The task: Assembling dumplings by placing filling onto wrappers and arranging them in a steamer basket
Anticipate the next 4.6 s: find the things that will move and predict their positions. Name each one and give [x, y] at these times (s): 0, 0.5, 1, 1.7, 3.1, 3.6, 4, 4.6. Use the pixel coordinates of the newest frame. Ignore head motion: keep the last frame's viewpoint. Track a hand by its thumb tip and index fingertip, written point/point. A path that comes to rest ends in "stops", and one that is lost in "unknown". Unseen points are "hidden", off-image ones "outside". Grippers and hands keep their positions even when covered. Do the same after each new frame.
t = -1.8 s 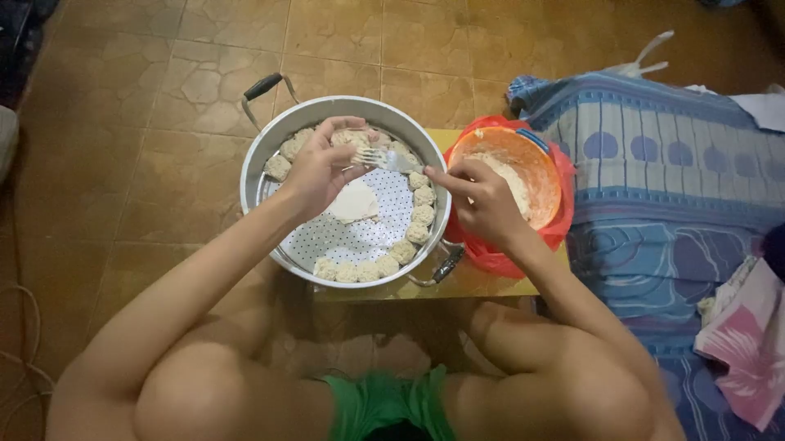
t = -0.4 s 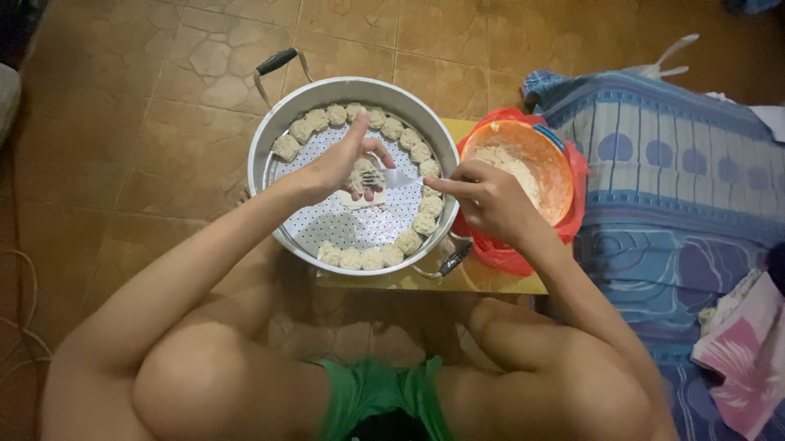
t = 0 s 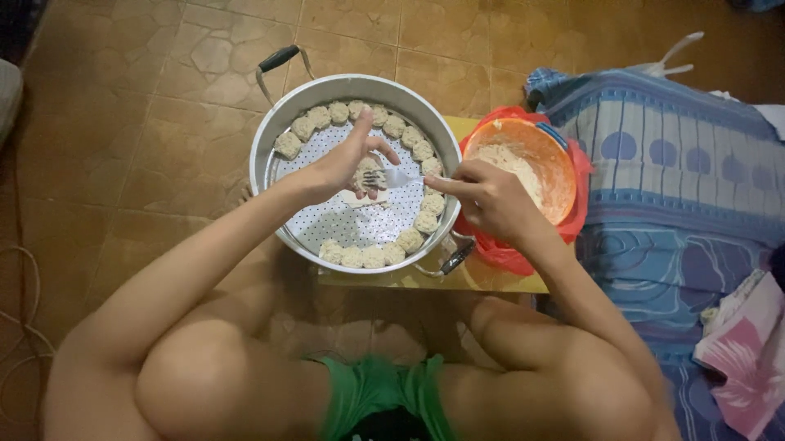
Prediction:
metal fork: [411, 179] [413, 178] [418, 168] [419, 172] [429, 151] [431, 143] stops
dumpling with pale filling: [365, 174] [366, 176] [366, 176] [368, 175] [372, 137] [377, 128] [375, 126] [372, 122]
left hand: [364, 106]/[395, 163] [366, 105]/[397, 165] [365, 107]/[394, 163] [363, 108]/[389, 161] [369, 102]/[397, 110] [377, 136]/[385, 105] [370, 118]/[378, 91] [365, 115]/[375, 90]
right hand: [461, 185]/[428, 185] [465, 179]/[432, 182] [471, 176]/[438, 175] [472, 179]/[437, 177] [480, 165]/[446, 159] stops

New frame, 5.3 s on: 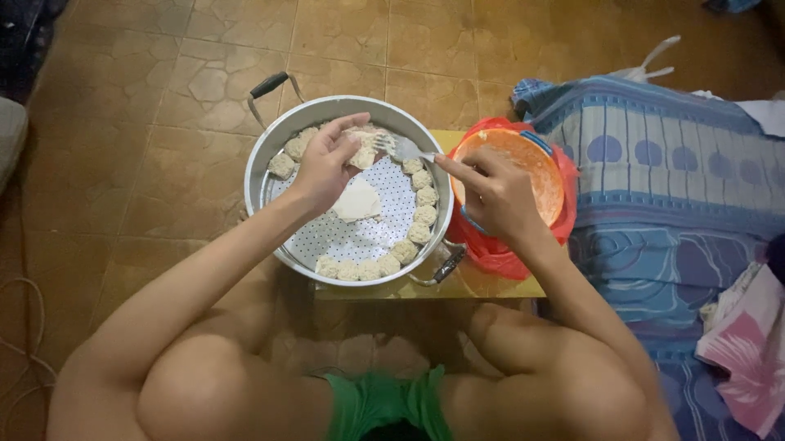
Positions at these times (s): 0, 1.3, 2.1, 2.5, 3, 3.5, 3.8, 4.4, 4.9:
metal fork: [420, 153] [420, 147] [420, 144] [414, 153] [412, 161] [416, 158] [414, 157] [420, 150] [405, 166]
left hand: [356, 142]/[364, 119] [351, 141]/[368, 110] [355, 137]/[363, 111] [362, 139]/[372, 113] [355, 139]/[367, 118] [359, 142]/[362, 122] [344, 120]/[363, 119] [360, 153]/[365, 119] [357, 130]/[376, 114]
right hand: [472, 170]/[435, 160] [466, 172]/[437, 160] [463, 170]/[437, 154] [458, 176]/[431, 162] [457, 180]/[425, 168] [466, 175]/[431, 164] [460, 176]/[430, 161] [466, 170]/[435, 157] [448, 183]/[420, 172]

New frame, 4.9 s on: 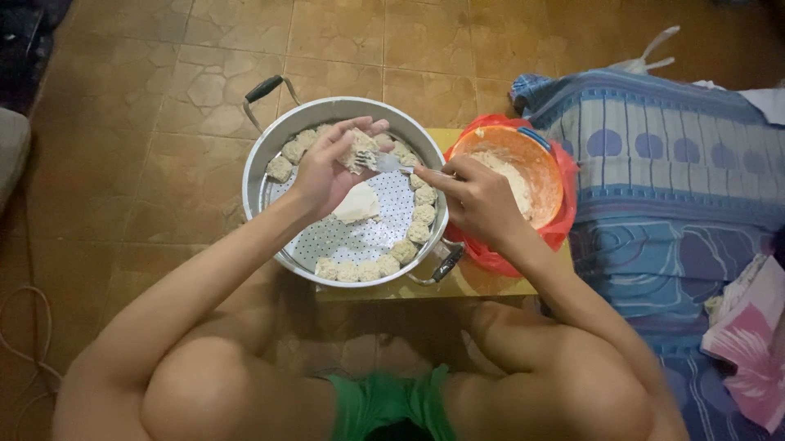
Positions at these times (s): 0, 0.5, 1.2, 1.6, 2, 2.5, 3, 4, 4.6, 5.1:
metal fork: [401, 167] [479, 125] [507, 174] [498, 176] [505, 164] [495, 169] [497, 168] [496, 167] [427, 159] [407, 172]
dumpling with pale filling: [359, 151] [336, 145] [343, 156] [346, 160] [343, 161] [344, 161] [350, 166] [355, 169] [365, 168] [367, 166]
left hand: [352, 132]/[371, 116] [323, 131]/[339, 115] [346, 152]/[348, 127] [352, 156]/[351, 132] [349, 156]/[349, 132] [349, 157]/[349, 133] [356, 161]/[354, 136] [363, 158]/[361, 138] [353, 130]/[379, 135] [377, 167]/[383, 135]
right hand: [445, 183]/[416, 172] [511, 149]/[486, 129] [514, 177]/[525, 173] [512, 174]/[519, 179] [520, 165]/[525, 177] [506, 170]/[514, 175] [508, 173]/[511, 176] [509, 179]/[508, 175] [458, 171]/[441, 161] [443, 183]/[422, 176]

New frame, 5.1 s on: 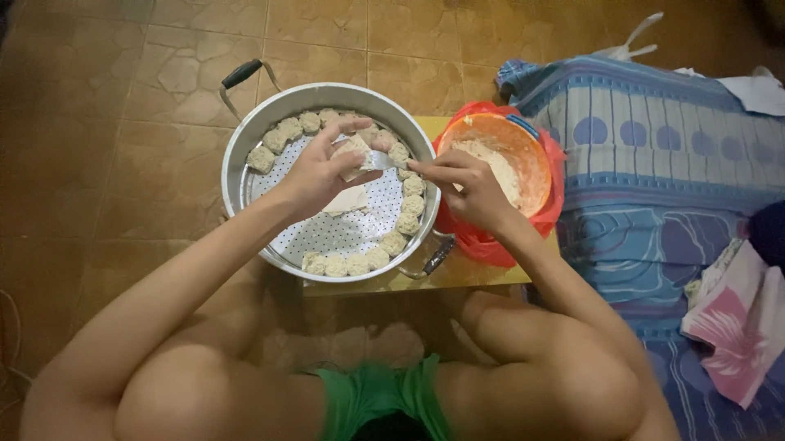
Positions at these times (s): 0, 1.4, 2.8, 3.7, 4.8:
metal fork: [395, 163] [394, 157] [412, 141] [396, 164] [394, 170]
dumpling with pale filling: [353, 157] [343, 151] [351, 174] [345, 169] [340, 172]
left hand: [364, 158]/[370, 124] [338, 140]/[354, 109] [349, 132]/[384, 157] [336, 124]/[368, 151] [317, 114]/[364, 163]
right hand: [433, 174]/[411, 166] [442, 169]/[411, 161] [453, 161]/[423, 147] [444, 173]/[413, 171] [448, 177]/[412, 174]

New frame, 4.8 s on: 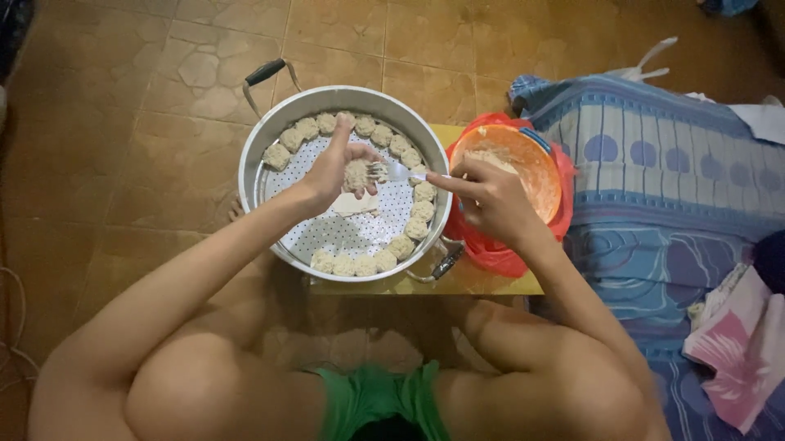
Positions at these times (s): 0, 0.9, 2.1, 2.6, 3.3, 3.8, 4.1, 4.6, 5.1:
metal fork: [411, 175] [418, 156] [409, 151] [412, 154] [401, 159] [404, 154] [403, 160] [452, 132] [519, 167]
dumpling with pale filling: [357, 174] [355, 164] [351, 137] [353, 140] [354, 142] [356, 142] [354, 136] [349, 141] [347, 151]
left hand: [339, 116]/[380, 167] [331, 106]/[383, 153] [346, 107]/[355, 120] [345, 109]/[357, 122] [345, 108]/[362, 124] [340, 112]/[360, 125] [336, 103]/[361, 114] [342, 105]/[358, 118] [344, 118]/[356, 133]
right hand: [463, 185]/[428, 180] [468, 174]/[434, 166] [452, 176]/[426, 161] [458, 175]/[423, 159] [441, 182]/[416, 169] [449, 178]/[422, 162] [448, 179]/[420, 166] [505, 158]/[472, 137] [525, 168]/[539, 165]

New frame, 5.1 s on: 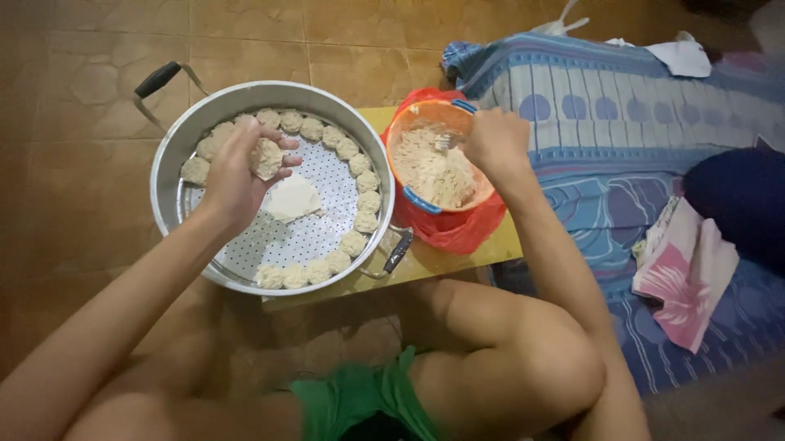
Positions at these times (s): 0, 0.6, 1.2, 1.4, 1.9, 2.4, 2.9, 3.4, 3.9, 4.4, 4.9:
metal fork: [456, 142] [449, 143] [447, 146] [448, 145] [452, 147] [362, 139] [340, 164] [347, 158] [364, 144] [346, 167] [341, 177]
dumpling with pale filling: [266, 158] [273, 159] [277, 161] [280, 161] [282, 161] [290, 163] [294, 162] [294, 153] [288, 162] [288, 188] [283, 193]
left hand: [254, 122]/[272, 136] [266, 127]/[276, 130] [272, 129]/[280, 128] [274, 129]/[281, 129] [275, 129]/[284, 130] [263, 120]/[301, 131] [305, 159]/[315, 134] [303, 152]/[309, 123] [291, 166]/[293, 120] [263, 127]/[321, 163] [266, 126]/[322, 177]
right hand: [462, 142]/[475, 137] [460, 143]/[470, 149] [447, 146]/[463, 149] [443, 143]/[458, 146] [456, 151]/[459, 149] [388, 150]/[377, 139] [370, 171]/[353, 164] [384, 165]/[362, 157] [398, 155]/[385, 148] [385, 168]/[364, 168] [390, 171]/[359, 176]

